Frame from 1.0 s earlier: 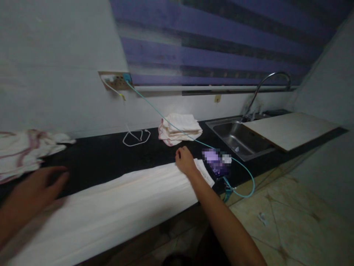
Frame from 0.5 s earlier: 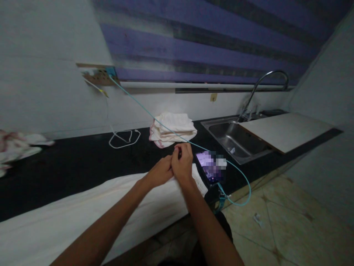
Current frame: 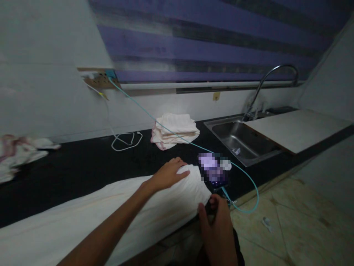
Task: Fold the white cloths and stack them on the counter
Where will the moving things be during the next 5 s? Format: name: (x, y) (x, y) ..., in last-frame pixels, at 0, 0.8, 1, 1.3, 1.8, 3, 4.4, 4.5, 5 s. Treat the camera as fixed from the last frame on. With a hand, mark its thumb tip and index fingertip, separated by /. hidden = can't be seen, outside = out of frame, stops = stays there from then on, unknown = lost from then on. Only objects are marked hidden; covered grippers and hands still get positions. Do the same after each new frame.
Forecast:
long white cloth: (102, 211) (115, 203) (117, 200) (118, 202) (112, 206) (131, 201) (75, 225) (76, 225) (79, 235)
left hand: (188, 172)/(188, 166) (207, 163)/(200, 169) (205, 165)/(200, 173) (213, 170)/(199, 176) (209, 166)/(202, 170) (207, 153)/(205, 151) (143, 182)/(138, 172) (143, 181)/(138, 170) (138, 204)/(138, 184)
right hand: (204, 203)/(210, 196) (201, 195)/(205, 191) (200, 197)/(204, 190) (201, 193)/(211, 185) (201, 194)/(201, 195) (204, 190)/(211, 182) (141, 239)/(131, 228) (139, 240)/(129, 232) (152, 224)/(145, 215)

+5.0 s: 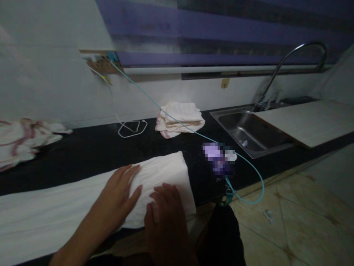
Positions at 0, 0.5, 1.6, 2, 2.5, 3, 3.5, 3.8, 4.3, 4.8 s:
long white cloth: (88, 203) (88, 203) (88, 203) (88, 203) (97, 212) (124, 209) (137, 209) (136, 211) hidden (62, 238)
left hand: (141, 187)/(142, 169) (142, 193)/(145, 174) (135, 181)/(126, 167) (139, 193)/(143, 176) (163, 188)/(162, 174) (184, 159)/(197, 146) (185, 157)/(191, 156) (191, 146)/(194, 140) (156, 141)/(151, 135) (114, 173)/(110, 165)
right hand: (154, 206)/(147, 197) (145, 192)/(145, 176) (141, 188)/(146, 169) (142, 190)/(146, 172) (168, 184)/(164, 169) (209, 194)/(212, 189) (209, 194)/(206, 191) (216, 185)/(216, 178) (145, 206)/(135, 191) (92, 246)/(95, 225)

